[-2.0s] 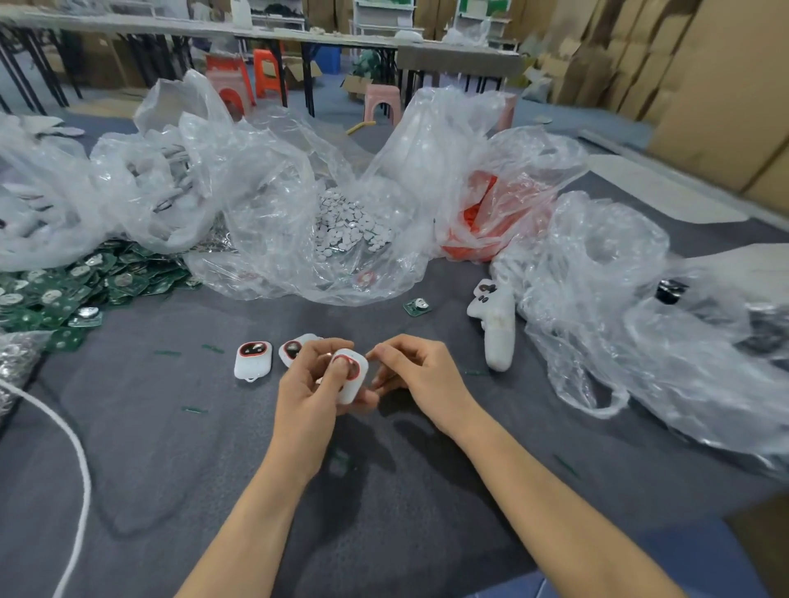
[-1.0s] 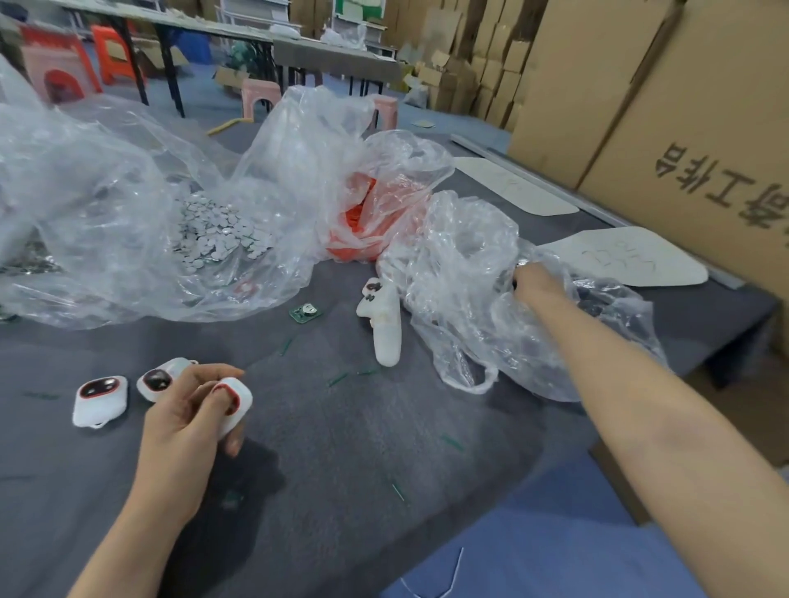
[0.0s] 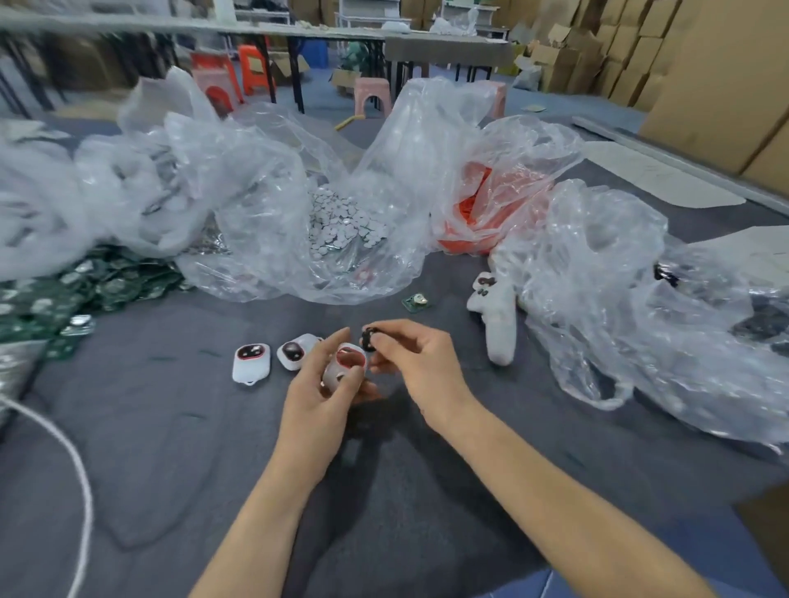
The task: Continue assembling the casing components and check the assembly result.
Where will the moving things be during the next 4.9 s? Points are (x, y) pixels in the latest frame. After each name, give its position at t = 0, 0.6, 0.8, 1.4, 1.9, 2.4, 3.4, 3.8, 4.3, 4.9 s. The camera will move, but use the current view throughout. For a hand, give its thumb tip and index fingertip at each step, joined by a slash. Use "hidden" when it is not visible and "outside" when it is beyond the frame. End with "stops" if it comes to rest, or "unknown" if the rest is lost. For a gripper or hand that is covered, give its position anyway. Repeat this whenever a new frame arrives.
white casing shell with red-rimmed opening: (346, 366) (348, 366) (352, 364) (361, 366) (364, 367) (365, 364) (362, 373) (366, 375) (365, 381) (323, 362)
black oval insert: (367, 339) (381, 343) (383, 348) (369, 359) (375, 360) (373, 358) (370, 371) (373, 368) (369, 378) (326, 353)
left hand: (361, 363)/(355, 330) (364, 364)/(358, 332) (367, 367)/(364, 327) (374, 374)/(374, 330) (378, 374)/(374, 336) (382, 371)/(379, 335) (355, 380)/(372, 353) (361, 369)/(367, 344) (366, 378)/(378, 375) (318, 354)/(328, 344)
right hand: (375, 343)/(366, 334) (387, 343)/(382, 332) (386, 346)/(390, 338) (371, 361)/(375, 345) (372, 361)/(379, 337) (373, 358)/(378, 338) (374, 366)/(369, 362) (372, 365)/(373, 333) (378, 373)/(370, 363) (314, 313)/(324, 317)

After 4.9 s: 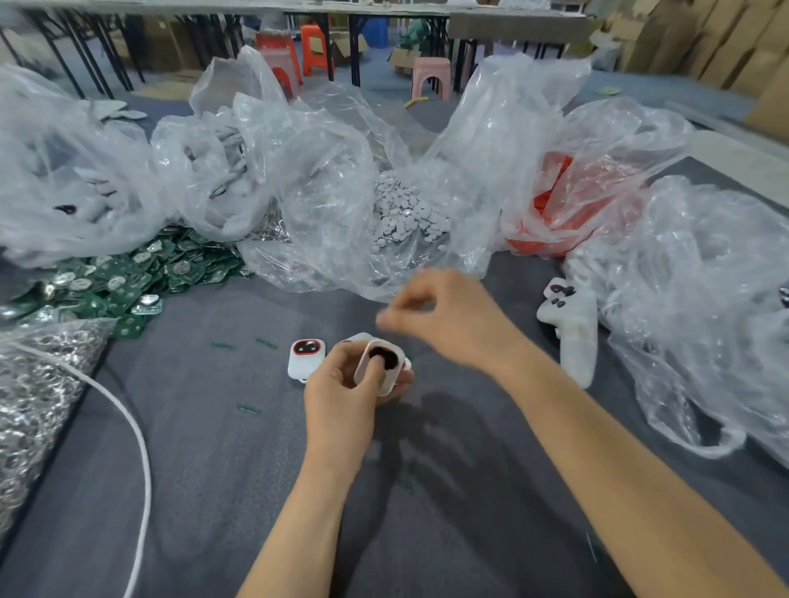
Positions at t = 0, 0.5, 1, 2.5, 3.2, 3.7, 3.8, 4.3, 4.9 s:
white casing shell with red-rimmed opening: (380, 366) (350, 350) (356, 353) (398, 372) (422, 376) (429, 381) (429, 380) (437, 386) (446, 381)
black oval insert: (383, 358) (345, 341) (354, 343) (386, 364) (410, 371) (417, 374) (418, 374) (427, 380) (435, 380)
small white round button: hidden hidden (415, 207) (454, 359) (430, 375) (437, 381) (437, 381) hidden hidden
left hand: (375, 358)/(387, 349) (339, 347)/(338, 342) (347, 348)/(345, 340) (386, 366)/(388, 361) (414, 375)/(410, 376) (423, 381)/(414, 381) (421, 380)/(415, 379) (425, 372)/(425, 378) (431, 376)/(427, 351)
right hand: (376, 316)/(386, 321) (386, 240)/(382, 250) (420, 212)/(416, 206) (445, 366)/(450, 358) (433, 375)/(453, 375) (433, 381)/(449, 368) (434, 381)/(447, 367) (441, 381)/(435, 375) (452, 376)/(445, 364)

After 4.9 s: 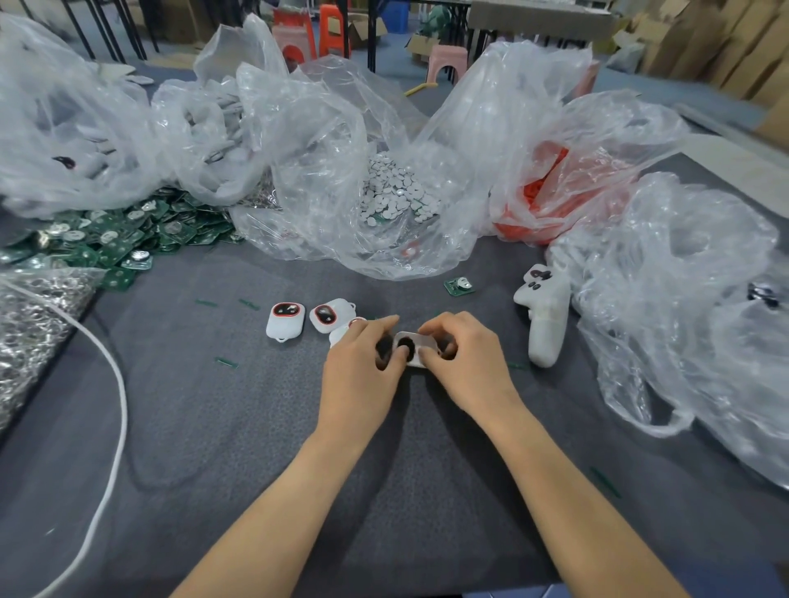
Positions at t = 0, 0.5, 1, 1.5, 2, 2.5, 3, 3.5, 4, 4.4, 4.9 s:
translucent plastic liner: hidden hidden hidden (477, 269) (447, 303) (420, 318) (417, 322) (419, 347) (414, 330) (426, 323) (416, 348)
left hand: (403, 345)/(401, 321) (406, 340)/(399, 298) (397, 336)/(405, 313) (388, 339)/(401, 322) (381, 343)/(402, 321) (400, 333)/(410, 325) (386, 331)/(392, 327) (406, 359)/(415, 321) (402, 342)/(405, 319) (427, 374)/(411, 303) (417, 368)/(401, 294)
right hand: (424, 347)/(418, 335) (503, 241)/(497, 238) (492, 225)/(484, 223) (488, 245)/(492, 248) (444, 307)/(458, 313) (430, 307)/(428, 307) (429, 316)/(420, 309) (424, 320)/(424, 319) (421, 331)/(423, 328) (438, 322)/(438, 317) (427, 339)/(428, 336)

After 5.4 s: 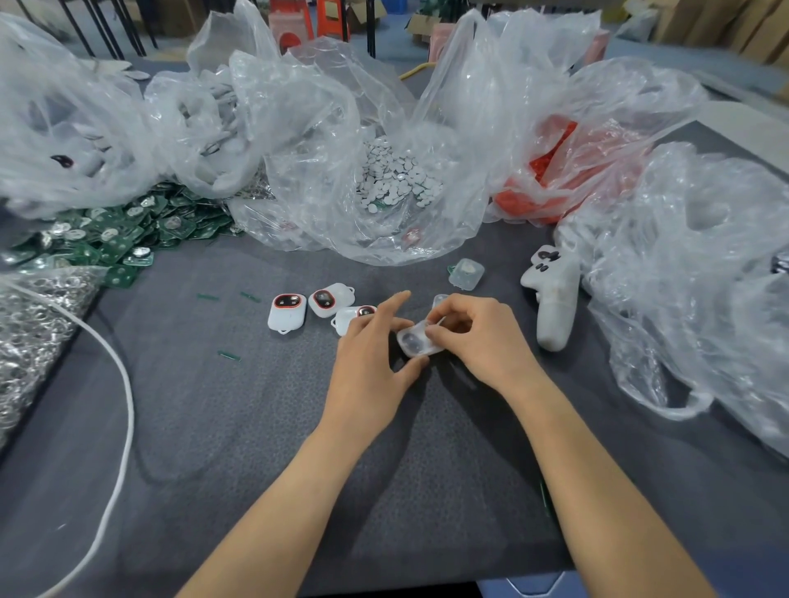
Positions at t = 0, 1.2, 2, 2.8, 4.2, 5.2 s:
white casing shell with red-rimmed opening: (420, 340) (417, 341) (422, 340) (400, 343) stops
translucent plastic liner: (419, 338) (417, 339) (422, 338) (400, 341) hidden (407, 342)
green circuit board with coin cell: hidden hidden hidden hidden (409, 305) (445, 302)
left hand: (425, 356)/(410, 291) (424, 358)/(417, 344) (425, 359)/(413, 352) (142, 270)/(151, 257) (390, 309)/(397, 306) (434, 345)/(409, 307)
right hand: (428, 329)/(426, 325) (430, 344)/(432, 341) (433, 323)/(432, 326) (416, 329)/(413, 336) (416, 309)/(411, 304) (451, 291)/(450, 280)

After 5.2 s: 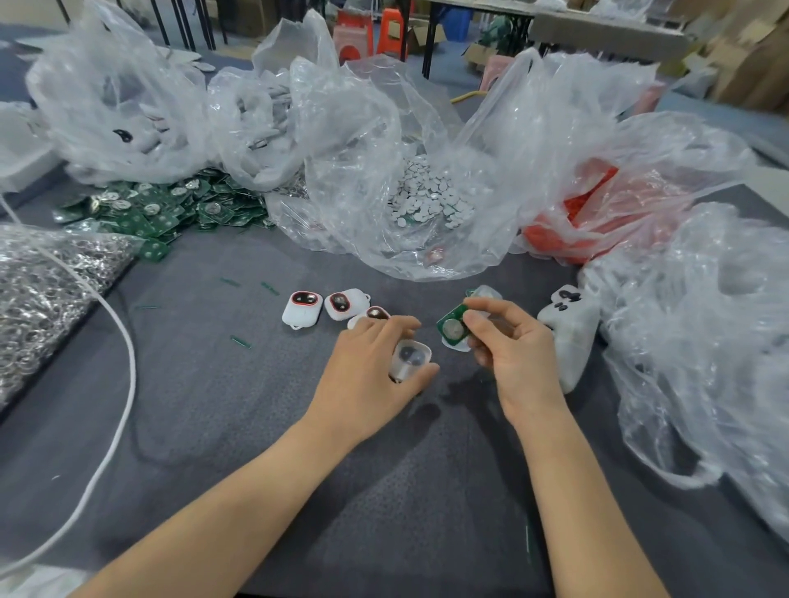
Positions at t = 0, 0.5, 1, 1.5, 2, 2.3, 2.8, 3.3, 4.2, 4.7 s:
green circuit board with coin cell: (455, 324) (421, 343) (409, 358) (409, 360) (407, 363) (408, 362) (409, 361) (409, 359) stops
left hand: (437, 365)/(419, 323) (418, 387)/(395, 317) (415, 382)/(396, 320) (414, 384)/(400, 322) (412, 385)/(402, 329) (415, 386)/(404, 344) (414, 386)/(407, 351) (419, 385)/(406, 362) (414, 388)/(401, 374) (406, 357)/(395, 331)
right hand: (463, 314)/(463, 303) (436, 335)/(435, 330) (421, 344)/(418, 341) (423, 345)/(419, 342) (418, 346)/(417, 346) (419, 346)/(415, 344) (420, 346)/(417, 341) (415, 347)/(416, 344) (421, 348)/(428, 341) (417, 355)/(416, 345)

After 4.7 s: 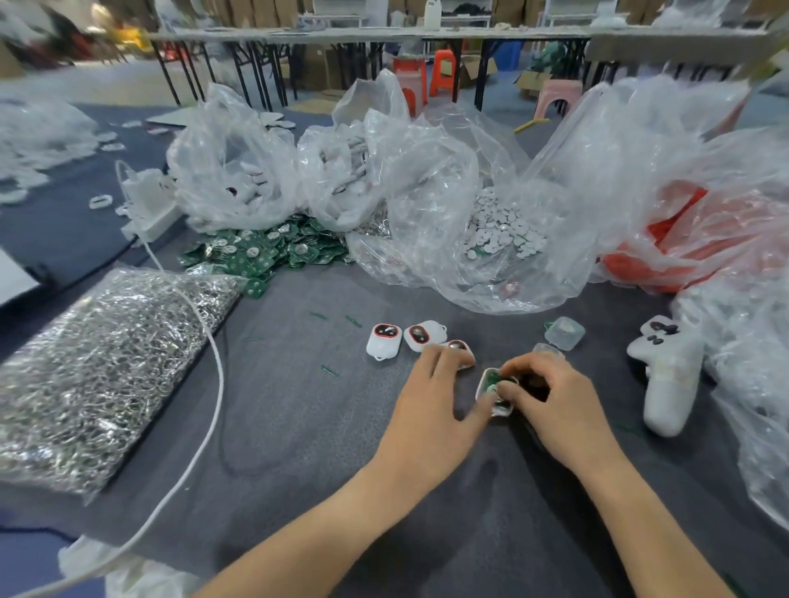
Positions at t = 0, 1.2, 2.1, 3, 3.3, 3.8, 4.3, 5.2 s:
white casing shell with red-rimmed opening: (496, 392) (486, 363) (487, 363) (492, 377) stops
green circuit board with coin cell: (496, 388) (486, 365) (487, 363) (488, 373) (488, 373) (488, 373) (488, 373) hidden
white back cover: hidden hidden (325, 148) (499, 356) (490, 366) (530, 355) (516, 364) (491, 371)
left hand: (490, 391)/(477, 364) (350, 182)/(339, 170) (321, 150)/(325, 145) (474, 355)/(490, 336) (466, 350)/(478, 337) (444, 351)/(455, 316) (458, 372)/(487, 328) (482, 382)/(480, 355)
right hand: (497, 388)/(497, 378) (484, 379)/(488, 368) (485, 371)/(489, 368) (526, 358)/(514, 345) (510, 383)/(492, 345) (518, 365)/(527, 349) (503, 373)/(516, 352) (485, 380)/(490, 346)

